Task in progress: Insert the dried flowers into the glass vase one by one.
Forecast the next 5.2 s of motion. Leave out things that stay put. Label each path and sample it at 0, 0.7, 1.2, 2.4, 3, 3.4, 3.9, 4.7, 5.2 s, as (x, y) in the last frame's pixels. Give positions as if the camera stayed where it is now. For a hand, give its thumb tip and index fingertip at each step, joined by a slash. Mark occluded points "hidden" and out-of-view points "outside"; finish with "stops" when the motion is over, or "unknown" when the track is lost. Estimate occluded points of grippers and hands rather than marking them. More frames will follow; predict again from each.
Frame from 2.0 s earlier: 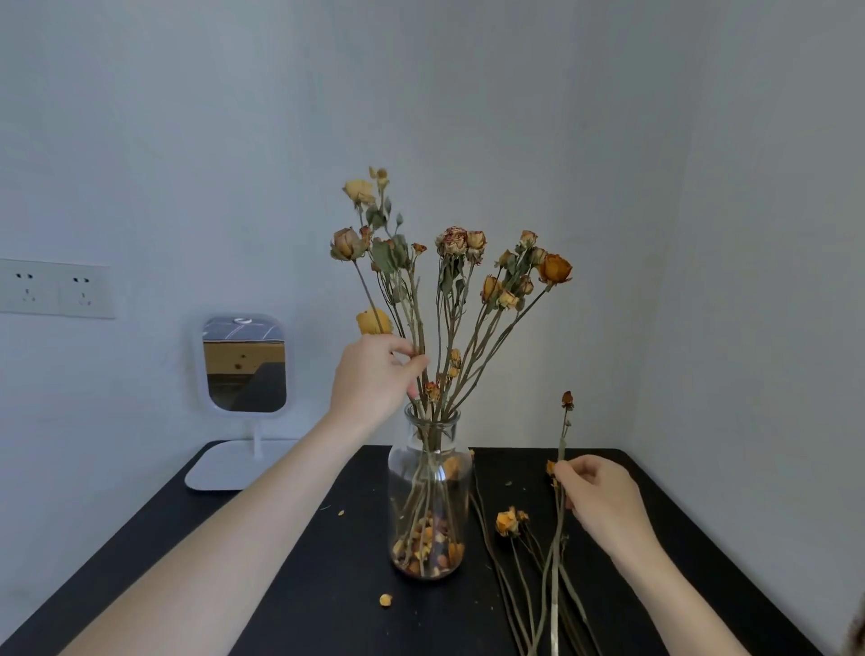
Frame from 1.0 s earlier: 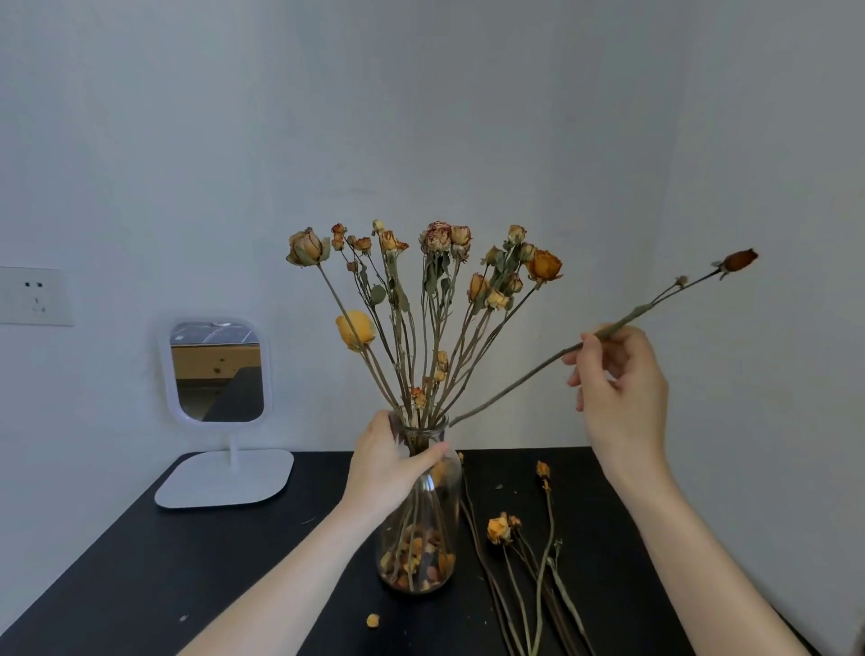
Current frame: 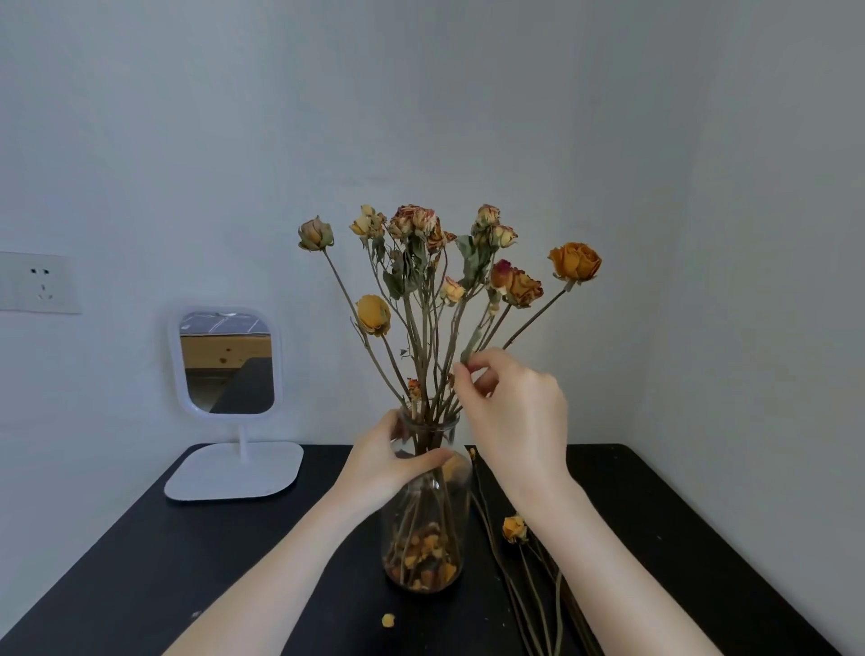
dried dark red rosebud stem: (466, 358) (452, 386) (439, 397) (431, 395) stops
long thin dried stem with small orange blooms: (488, 524) (488, 524) (488, 524) (488, 524) (507, 578) (509, 577) (525, 554) (366, 263) (248, 190)
long dried stem with orange bud: (573, 550) (573, 550) (573, 550) (573, 550) (628, 609) (696, 593) (717, 593) (680, 572) (669, 549)
left hand: (454, 447)/(427, 409) (441, 454)/(426, 417) (442, 458)/(428, 414) (520, 599)/(517, 608) (506, 559)/(488, 577) (502, 553)/(491, 569) (521, 529)/(517, 565) (436, 433)/(438, 432) (341, 288)/(346, 302)
right hand: (457, 361)/(464, 354) (442, 385)/(448, 377) (432, 391)/(434, 379) (585, 548)/(591, 561) (558, 552)/(565, 566) (587, 523)/(588, 543) (601, 510)/(601, 527) (601, 459)/(594, 470) (588, 458)/(584, 466)

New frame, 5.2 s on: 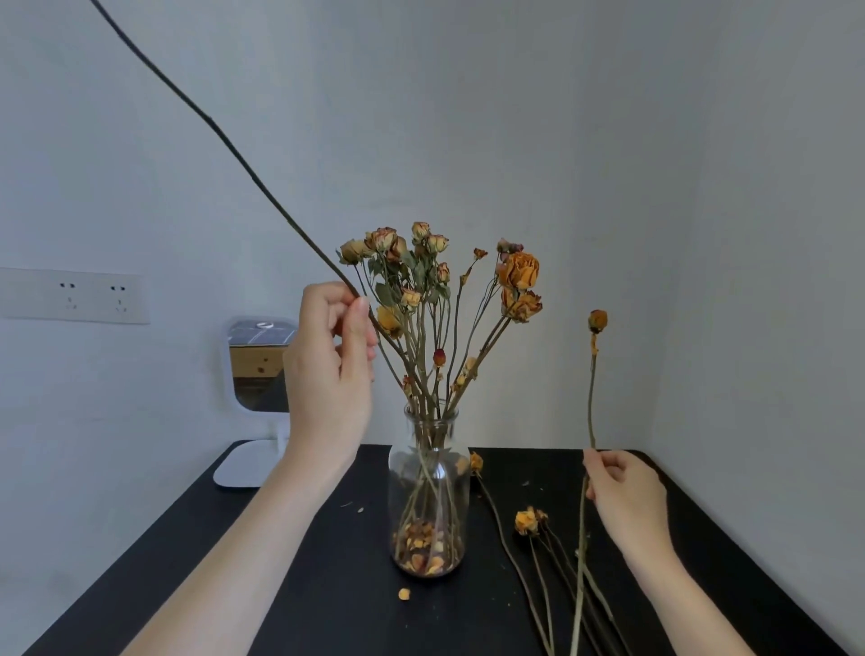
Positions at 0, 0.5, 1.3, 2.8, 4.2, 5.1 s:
clear glass vase: (430, 498) (430, 498) (430, 498) (413, 502) (410, 508) (406, 493)
bunch of dried roses: (435, 304) (435, 304) (435, 304) (408, 309) (405, 298) (420, 309)
long thin dried stem with small orange blooms: (291, 223) (382, 262) (446, 319) hidden hidden hidden
long dried stem with orange bud: (585, 480) (577, 477) (571, 458) (587, 209) (423, 363) (409, 343)
left hand: (360, 297)/(364, 308) (411, 351)/(412, 349) (440, 440)/(405, 423) (441, 439)/(414, 410) (430, 446)/(409, 413) (504, 557)/(499, 554)
right hand: (585, 452)/(582, 459) (576, 452)/(572, 460) (574, 428)/(568, 432) (530, 273)/(519, 289) (419, 378)/(422, 375) (566, 534)/(567, 529)

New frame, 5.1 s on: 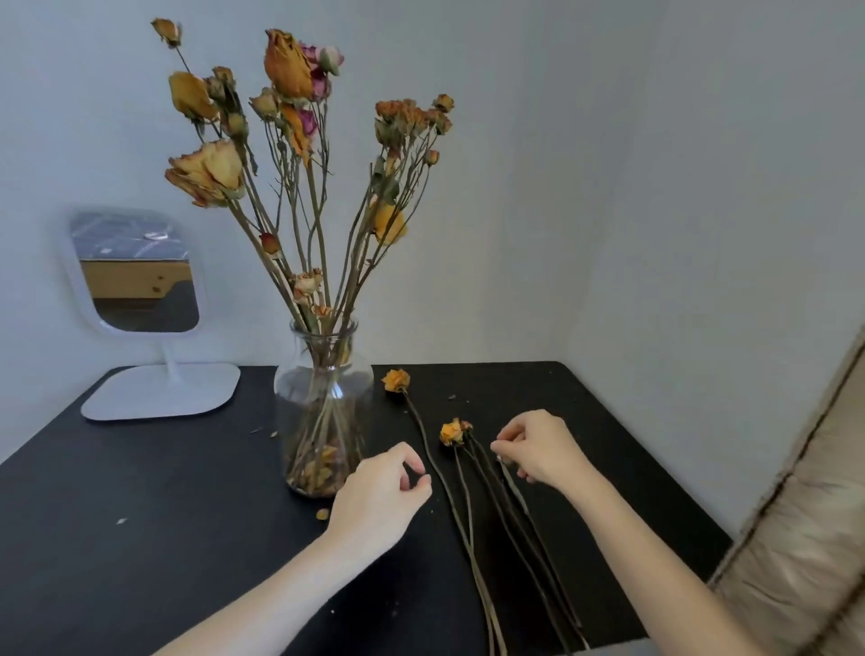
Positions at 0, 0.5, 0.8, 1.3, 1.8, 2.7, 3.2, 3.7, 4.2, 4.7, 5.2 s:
large dried yellow rose: (449, 500) (445, 490) (442, 491) (440, 497) (418, 494) (390, 252) outside outside (389, 100) (405, 94) (346, 213)
dried yellow rose with short curved stem: (468, 507) (479, 483) (477, 486) (509, 467) (531, 462) (539, 484) (509, 488) (500, 489) (484, 473) (474, 461) (466, 455)
left hand: (429, 470)/(424, 468) (439, 456)/(426, 464) (436, 460)/(423, 474) (432, 452)/(423, 463) (435, 446)/(426, 457) (402, 366)/(395, 373) (181, 34)/(186, 41) (289, 107)/(289, 122) (376, 117)/(377, 135) (395, 97)/(390, 141) (343, 249)/(343, 262)
right hand: (491, 442)/(492, 437) (462, 472)/(473, 490) (454, 478)/(465, 492) (486, 425)/(487, 429) (508, 417)/(512, 422) (520, 383)/(521, 386) (493, 379)/(495, 381) (489, 384)/(491, 385) (476, 389)/(480, 389) (466, 387)/(469, 390) (460, 392)/(461, 395)

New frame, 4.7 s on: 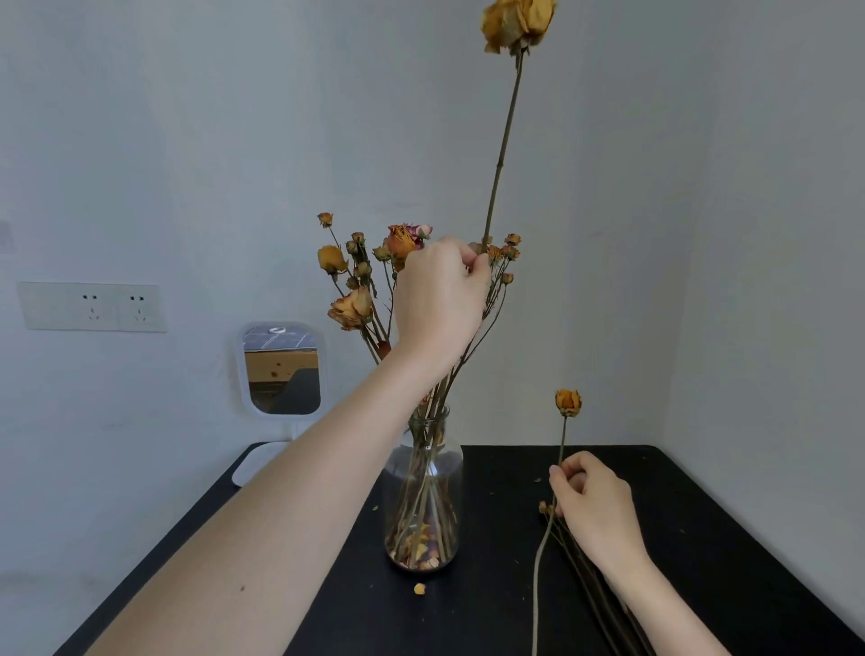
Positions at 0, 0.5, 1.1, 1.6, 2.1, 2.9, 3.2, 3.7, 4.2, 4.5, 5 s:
clear glass vase: (423, 495) (423, 495) (423, 495) (423, 495) (422, 495) (417, 501) (416, 501) (414, 503) stops
bunch of dried roses: (389, 295) (389, 295) (389, 295) (389, 295) (415, 305) (419, 302) (416, 306) (407, 302) stops
large dried yellow rose: (485, 243) (441, 322) (440, 333) (434, 322) (434, 322) (434, 322) (434, 322) hidden hidden hidden hidden
dried yellow rose with short curved stem: (550, 521) (544, 522) (544, 523) (545, 508) (578, 375) (577, 346) (562, 334) (461, 345) (432, 394) (429, 397) (427, 406)
left hand: (478, 249)/(475, 275) (439, 350)/(439, 360) (450, 345)/(443, 352) (437, 446)/(391, 430) (446, 437)/(420, 417) (440, 445)/(409, 402) (444, 442)/(409, 403) (435, 444)/(409, 408) (433, 446)/(414, 416) stops
right hand: (548, 468)/(552, 471) (543, 473)/(545, 476) (542, 475)/(544, 478) (553, 451)/(552, 452) (579, 368)/(568, 371) (585, 335)/(570, 342) (557, 332)/(542, 340) (451, 346)/(448, 352) (420, 395)/(424, 395) (416, 389)/(425, 384) (413, 399)/(422, 395)

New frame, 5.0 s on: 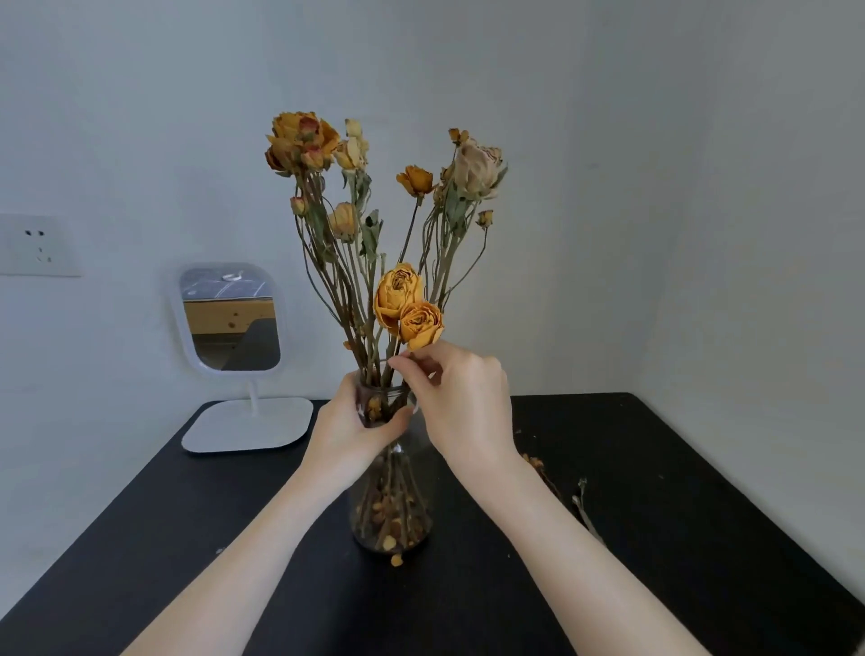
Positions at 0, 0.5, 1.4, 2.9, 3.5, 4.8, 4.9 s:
thin dried stem with small red bud: (579, 537) (579, 537) (579, 537) (485, 455) (225, 209) (385, 325) (385, 325)
thin dried stem with two small buds: (594, 535) (594, 535) (594, 535) (592, 478) (547, 484) (535, 480) (534, 478)
left hand: (411, 408)/(385, 374) (416, 403)/(398, 366) (561, 512)/(543, 520) (485, 445)/(485, 431) (260, 237)/(269, 242) (398, 376)/(344, 337) (420, 372)/(338, 314)
right hand: (392, 355)/(402, 349) (416, 376)/(421, 351) (601, 523)/(609, 521) (563, 431)/(558, 450) (523, 430)/(519, 449) (513, 438)/(511, 459) (514, 431)/(512, 452)

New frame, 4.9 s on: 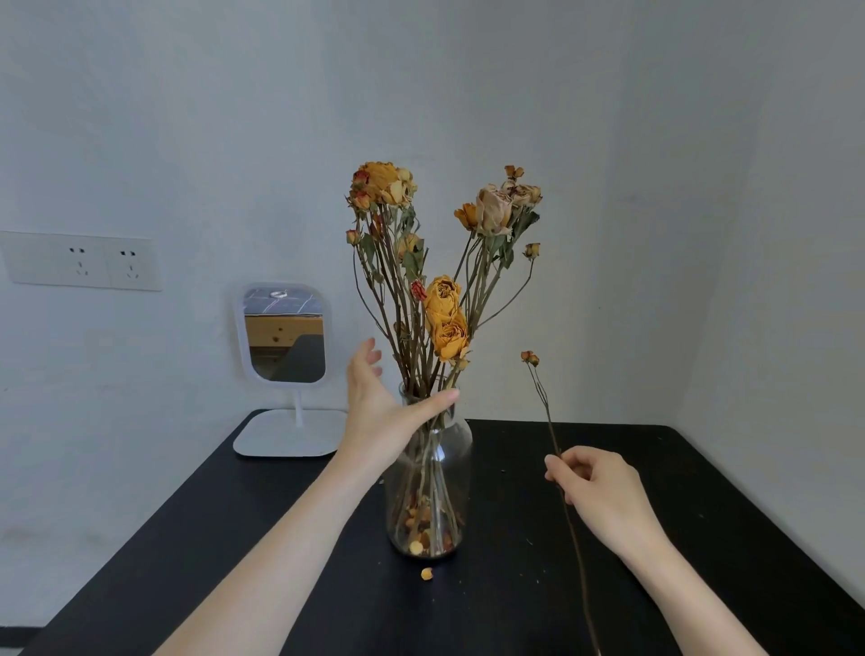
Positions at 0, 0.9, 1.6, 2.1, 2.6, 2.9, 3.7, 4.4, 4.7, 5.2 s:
clear glass vase: (428, 479) (428, 479) (428, 479) (428, 479) (428, 479) (428, 479) (431, 475) (446, 475) (443, 475) (434, 479)
bunch of dried roses: (435, 268) (419, 249) (412, 255) (411, 254) (413, 256) (411, 255) (418, 263) stops
dried yellow rose with short curved stem: (441, 375) (423, 348) (417, 352) (416, 354) (415, 355) (414, 355) (420, 365) stops
thin dried stem with small red bud: (426, 345) (399, 323) (389, 322) stops
thin dried stem with two small buds: (564, 500) (603, 274) (476, 290) (457, 338) (450, 355) (450, 359) (457, 373) stops
pale dried stem with tiny bud: (659, 600) (659, 600) (659, 600) (659, 600) (659, 600) (659, 600) (659, 600) (659, 594) (609, 512) (556, 434)
left hand: (457, 392)/(382, 334) (451, 349)/(441, 334) (454, 348)/(444, 326) (448, 353)/(442, 332) (448, 358)/(440, 331) (448, 364)/(447, 343) (463, 416)/(431, 378) (460, 426)/(429, 391) (455, 430)/(419, 388) (449, 431)/(427, 398)
right hand: (545, 454)/(542, 475) (583, 279)/(558, 297) (472, 283)/(463, 302) (434, 345)/(450, 357) (437, 349)/(446, 359) (445, 345)/(449, 356) (588, 510)/(599, 504) (621, 563)/(629, 568) (581, 481)/(585, 487) (542, 426)/(543, 434)

